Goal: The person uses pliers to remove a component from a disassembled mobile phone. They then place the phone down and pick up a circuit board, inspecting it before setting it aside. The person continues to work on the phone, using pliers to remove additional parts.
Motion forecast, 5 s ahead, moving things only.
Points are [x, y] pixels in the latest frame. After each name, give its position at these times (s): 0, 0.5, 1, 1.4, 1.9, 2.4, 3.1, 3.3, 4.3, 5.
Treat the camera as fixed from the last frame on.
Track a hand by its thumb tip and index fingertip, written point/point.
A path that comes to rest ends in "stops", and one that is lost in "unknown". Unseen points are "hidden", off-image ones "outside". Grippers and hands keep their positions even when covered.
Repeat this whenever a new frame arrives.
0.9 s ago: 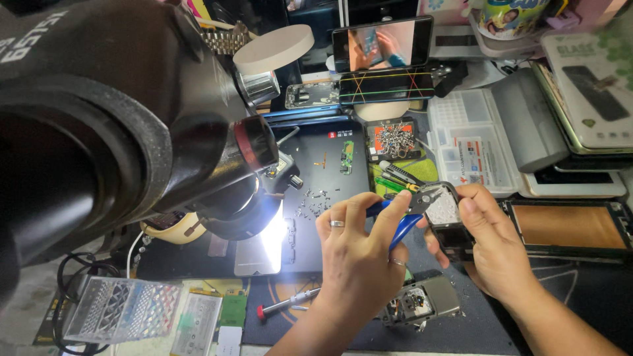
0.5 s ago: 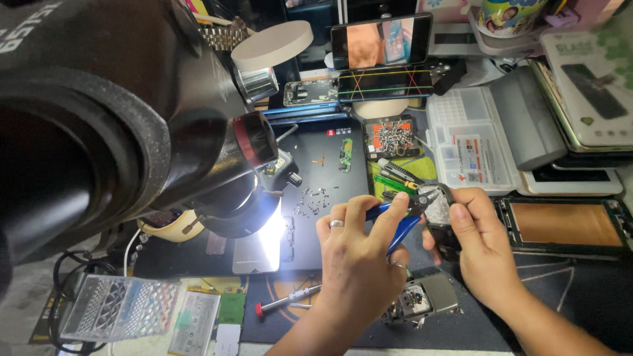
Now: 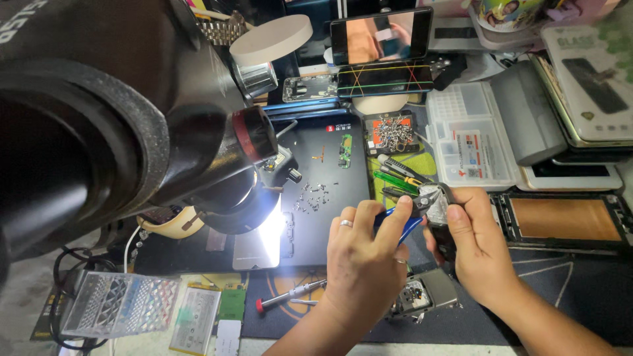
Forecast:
blue-handled pliers: [411, 215] [414, 217] [415, 223] [412, 228] [399, 220] [404, 207] [406, 209] [406, 210] [399, 209] [413, 226]
left hand: [397, 248]/[406, 200] [403, 251]/[406, 199] [409, 246]/[410, 202] [417, 245]/[420, 229] [404, 243]/[399, 203] [400, 233]/[413, 196] [397, 235]/[411, 193] [399, 234]/[412, 191] [405, 247]/[411, 198] [415, 240]/[415, 202]
right hand: [452, 209]/[439, 206] [452, 210]/[444, 196] [454, 212]/[444, 195] [452, 209]/[438, 199] [476, 189]/[441, 189] [473, 192]/[443, 192] [465, 197]/[436, 199] [464, 201]/[434, 200] [450, 213]/[432, 200] [449, 216]/[439, 204]

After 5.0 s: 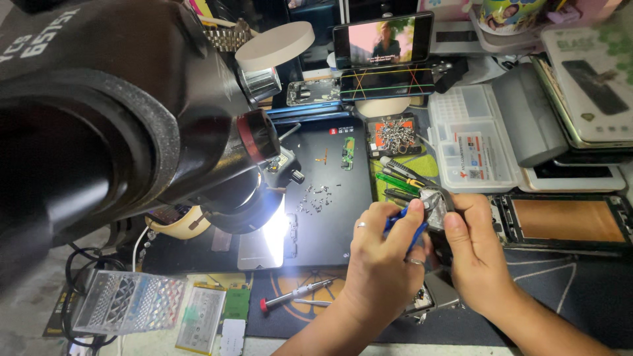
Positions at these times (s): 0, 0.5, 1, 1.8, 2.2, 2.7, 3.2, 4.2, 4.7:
blue-handled pliers: [415, 227] [415, 232] [413, 241] [419, 236] [414, 234] [413, 222] [432, 234] [432, 232] [434, 237]
disassembled phone with white keypad membrane: [438, 222] [443, 206] [447, 197] [454, 202] [452, 191] [465, 185] [467, 197] [455, 202] [461, 201]
left hand: [418, 242]/[417, 203] [420, 254]/[423, 215] [411, 271]/[425, 227] [415, 268]/[440, 236] [414, 254]/[435, 228] [401, 246]/[436, 226] [427, 260]/[456, 234] [425, 262]/[450, 233] [434, 262]/[452, 233]
right hand: [452, 218]/[442, 205] [444, 217]/[445, 193] [444, 216]/[454, 188] [513, 171]/[448, 185] [481, 198]/[452, 175] [502, 183]/[458, 176] [492, 179]/[452, 187] [478, 187]/[445, 169] [486, 192]/[456, 168]

